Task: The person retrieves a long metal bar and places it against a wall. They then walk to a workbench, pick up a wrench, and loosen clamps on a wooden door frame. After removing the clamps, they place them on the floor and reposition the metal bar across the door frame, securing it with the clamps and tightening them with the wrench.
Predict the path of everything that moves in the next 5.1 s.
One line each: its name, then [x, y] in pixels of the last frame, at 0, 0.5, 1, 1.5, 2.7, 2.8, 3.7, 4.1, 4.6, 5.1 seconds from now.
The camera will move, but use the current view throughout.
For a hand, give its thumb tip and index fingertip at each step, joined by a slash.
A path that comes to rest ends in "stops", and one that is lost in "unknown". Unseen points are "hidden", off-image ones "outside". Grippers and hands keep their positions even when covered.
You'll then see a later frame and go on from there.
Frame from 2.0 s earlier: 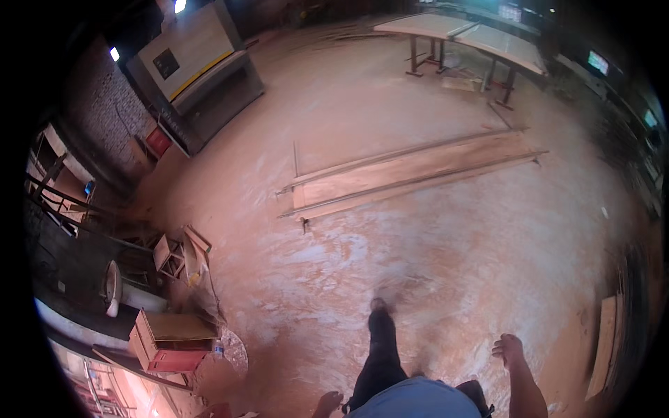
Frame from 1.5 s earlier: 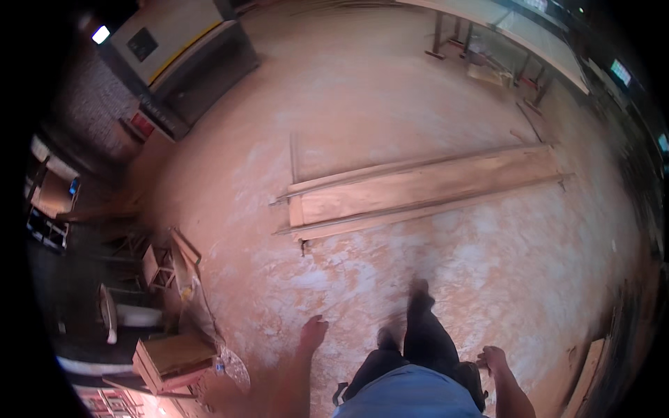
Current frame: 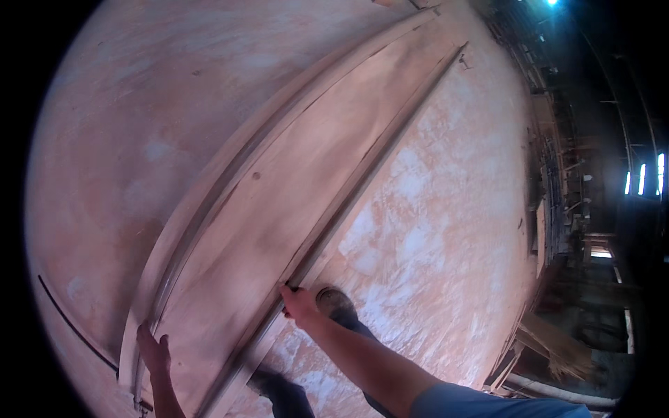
long metal pipe clamp: [258, 149] [268, 151] [358, 171] [558, 102] [552, 88] [551, 89] [519, 58] [512, 54] [491, 78] [467, 358]
long metal pipe clamp: [350, 201] [357, 201] [443, 208] [579, 163] [575, 98] [575, 98] [570, 57] [554, 48] [530, 72] [520, 355]
left hand: [163, 340]/[143, 322] [166, 355]/[163, 351] outside unknown
right hand: [279, 287]/[283, 297] [287, 291]/[287, 297] [370, 344]/[365, 350] [563, 348]/[554, 361] [601, 145]/[605, 147] [604, 136]/[601, 138] [609, 124]/[614, 134] [581, 81]/[586, 83] [555, 88]/[559, 98] [613, 128]/[609, 135]

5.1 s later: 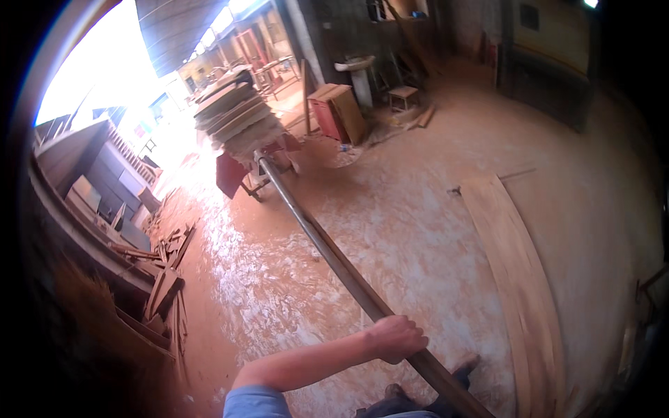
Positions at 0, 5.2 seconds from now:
left hand: [409, 346]/[411, 342] [193, 115]/[193, 116]

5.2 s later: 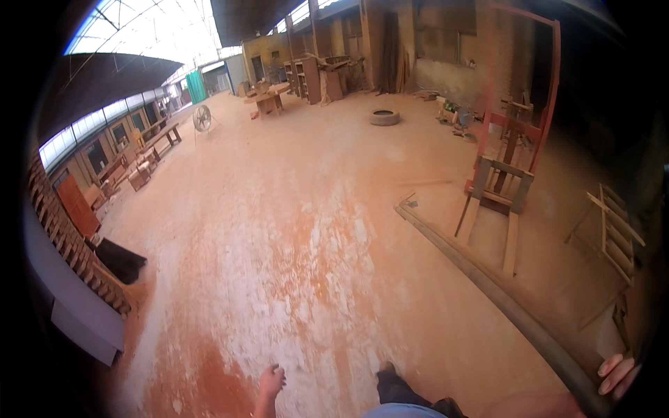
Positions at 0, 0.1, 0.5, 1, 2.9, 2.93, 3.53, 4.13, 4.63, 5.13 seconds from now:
long metal pipe clamp: hidden hidden [380, 119] [359, 89] [358, 69] [358, 68] [366, 68] [376, 66] [383, 65] [388, 66]
long metal pipe clamp: hidden hidden [381, 124] [359, 92] [357, 70] [358, 70] [366, 69] [376, 67] [383, 66] [389, 66]
left hand: [284, 379]/[280, 375] [286, 355]/[284, 355] [287, 278]/[288, 284] [292, 163]/[292, 167] [329, 96]/[328, 98] [330, 96]/[329, 98] [345, 86]/[344, 87] [353, 86]/[353, 87] [363, 81]/[362, 82] [366, 80]/[366, 81]

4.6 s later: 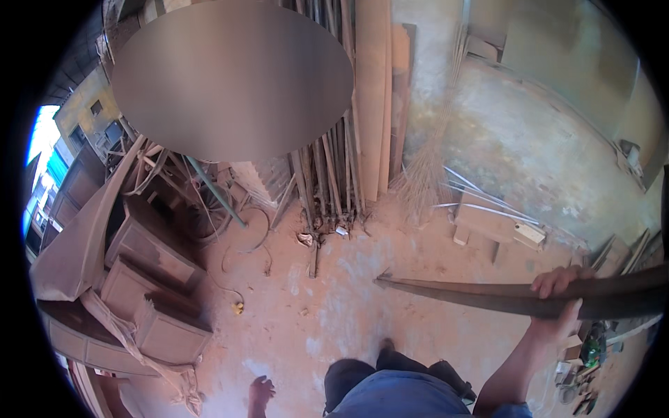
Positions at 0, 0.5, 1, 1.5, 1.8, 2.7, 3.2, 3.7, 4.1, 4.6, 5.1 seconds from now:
long metal pipe clamp: [523, 292] [435, 119] [412, 33] [373, 13] [371, 19] hidden hidden hidden hidden hidden hidden
long metal pipe clamp: [521, 306] [439, 129] [414, 33] [375, 13] [375, 19] hidden hidden hidden hidden hidden hidden
left hand: [268, 378]/[265, 372] [263, 309]/[266, 312] [285, 219]/[284, 224] [305, 183]/[302, 189] [311, 205]/[308, 211] [519, 342]/[518, 342] outside outside unknown
right hand: [577, 301]/[584, 261] [428, 73]/[438, 70] [386, 40]/[394, 39] [369, 41]/[379, 41] [384, 110]/[388, 108] [370, 245]/[372, 245] outside unknown

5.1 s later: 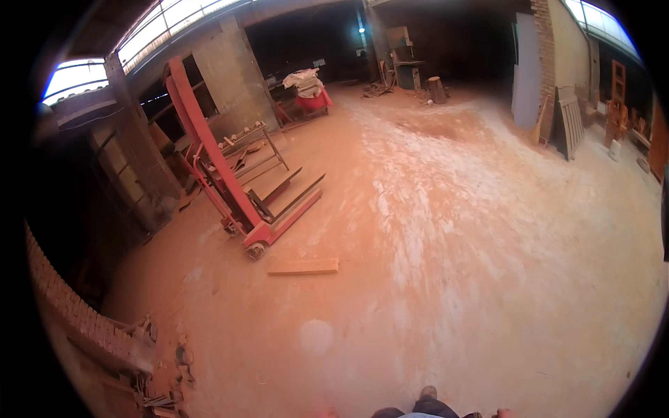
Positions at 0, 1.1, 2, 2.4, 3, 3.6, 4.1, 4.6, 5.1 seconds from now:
left hand: [337, 410]/[338, 408] [356, 167]/[358, 170] [355, 109]/[356, 111] [359, 110]/[359, 111] [358, 93]/[358, 94] [353, 91]/[353, 92] [349, 88]/[349, 89] [339, 85]/[340, 86] [338, 85]/[338, 85]
right hand: [499, 417]/outside [426, 147]/[425, 150] [401, 108]/[400, 109] [393, 96]/[393, 98] [389, 90]/[389, 91] [377, 81]/[377, 82] [368, 79]/[369, 80] [359, 78]/[359, 79] [355, 77]/[355, 78]

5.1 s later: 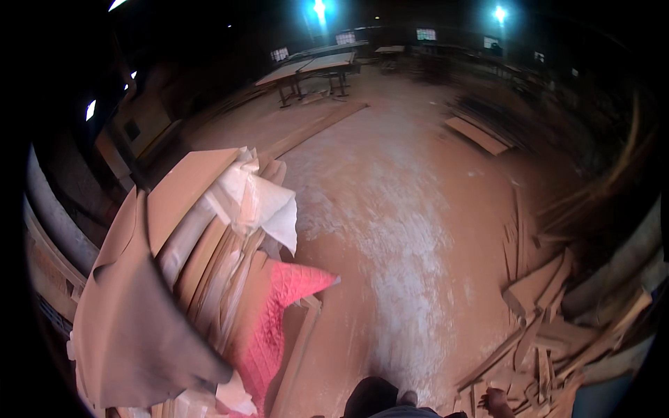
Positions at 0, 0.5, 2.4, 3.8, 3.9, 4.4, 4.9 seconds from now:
left hand: [328, 417]/[328, 413] [338, 278]/[338, 282] [268, 126]/[269, 128] [327, 82]/[327, 84] [329, 81]/[329, 83] [339, 84]/[340, 85] [350, 77]/[350, 79]
right hand: [489, 390]/[485, 393] [461, 267]/[462, 273] [313, 104]/[315, 105] [361, 82]/[361, 84] [364, 81]/[364, 82] [355, 58]/[356, 59] [346, 57]/[347, 57]

